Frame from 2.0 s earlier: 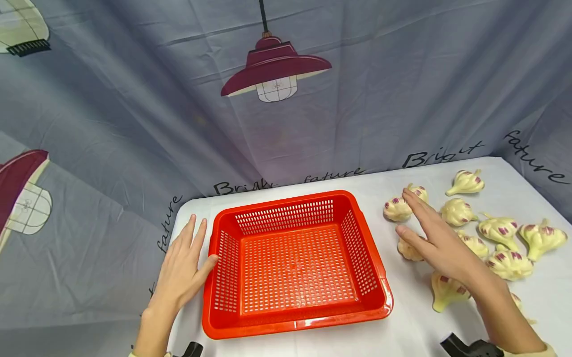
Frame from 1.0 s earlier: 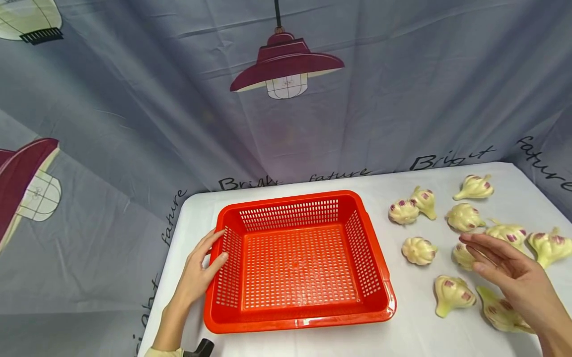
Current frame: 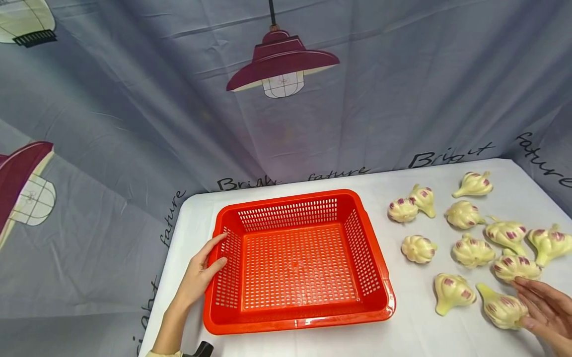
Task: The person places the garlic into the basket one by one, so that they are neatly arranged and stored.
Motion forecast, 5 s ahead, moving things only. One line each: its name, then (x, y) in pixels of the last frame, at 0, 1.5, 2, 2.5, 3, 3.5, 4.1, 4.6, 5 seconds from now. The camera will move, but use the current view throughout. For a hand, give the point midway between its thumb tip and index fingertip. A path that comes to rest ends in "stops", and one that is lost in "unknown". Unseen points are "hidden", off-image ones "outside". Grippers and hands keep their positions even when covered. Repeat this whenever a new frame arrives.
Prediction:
garlic bulb with purple streaks: (504, 309) (491, 303) (504, 295) (478, 264) (435, 248) (394, 243) (365, 240) (339, 235) (314, 225)
right hand: (532, 294) (484, 295) (505, 288) (474, 260) (435, 248) (399, 245) (368, 244) (343, 240) (318, 231)

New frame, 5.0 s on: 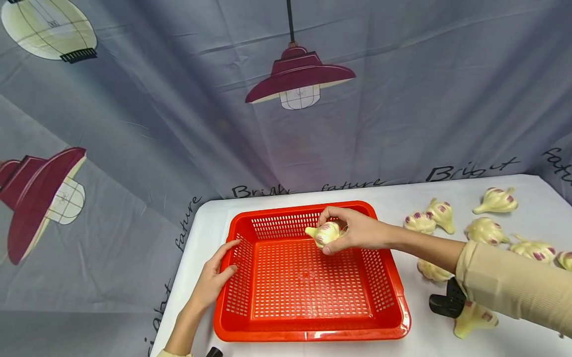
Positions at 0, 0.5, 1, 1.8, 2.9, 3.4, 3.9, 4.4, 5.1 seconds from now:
garlic bulb with purple streaks: (326, 234) (291, 236) (274, 236) (267, 247) stops
right hand: (330, 241) (295, 244) (278, 242) (268, 252) (265, 251) (275, 239) (295, 224) (323, 215) (389, 223)

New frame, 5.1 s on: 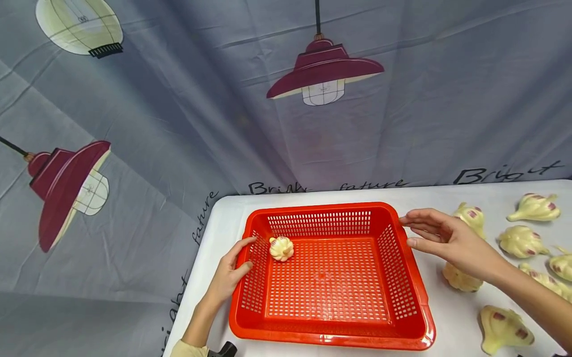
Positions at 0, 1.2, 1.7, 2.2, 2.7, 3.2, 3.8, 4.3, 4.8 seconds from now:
garlic bulb with purple streaks: (504, 328) (504, 328) (504, 328) (504, 328) (501, 326) (488, 318) (481, 315) (497, 310) (518, 263)
right hand: (414, 228) (526, 287) (551, 314) (557, 345) (529, 331) (483, 308) (474, 311) (488, 304) (509, 259)

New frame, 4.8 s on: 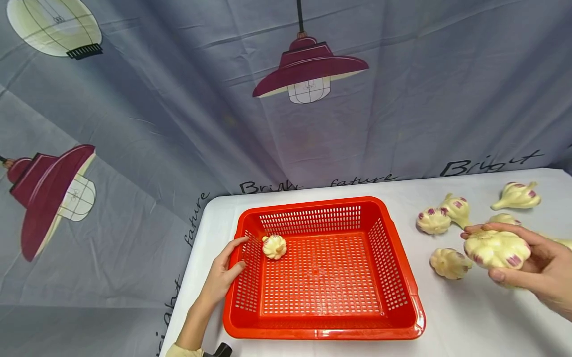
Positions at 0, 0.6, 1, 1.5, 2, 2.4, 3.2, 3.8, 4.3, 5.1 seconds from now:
garlic bulb with purple streaks: (496, 250) (456, 220) (398, 217) (348, 219) (318, 219) (301, 227) (294, 240) (286, 245) (286, 247) (290, 245)
right hand: (492, 248) (454, 223) (398, 220) (350, 225) (321, 226) (303, 233) (297, 248) (290, 252) (292, 253) (287, 233)

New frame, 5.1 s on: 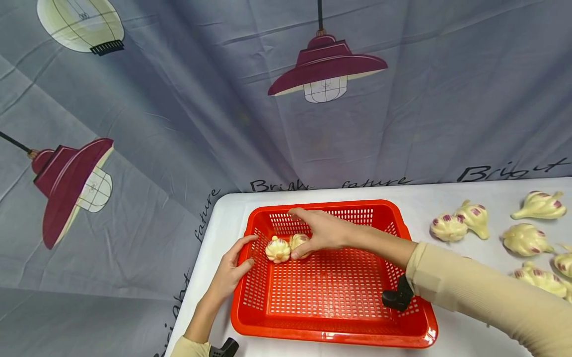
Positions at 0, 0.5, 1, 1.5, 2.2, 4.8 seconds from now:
right hand: (296, 233) (322, 219) (364, 209) (413, 215) (483, 242) unknown

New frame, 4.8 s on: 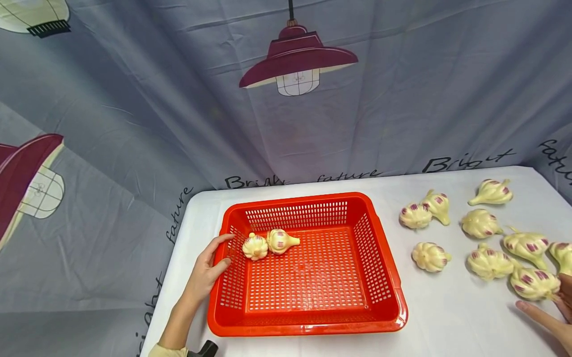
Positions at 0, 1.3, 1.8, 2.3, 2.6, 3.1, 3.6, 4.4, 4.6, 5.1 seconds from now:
garlic bulb with purple streaks: (534, 284) hidden hidden hidden (525, 220) (457, 205) (396, 199) (344, 196) (331, 198) (306, 205)

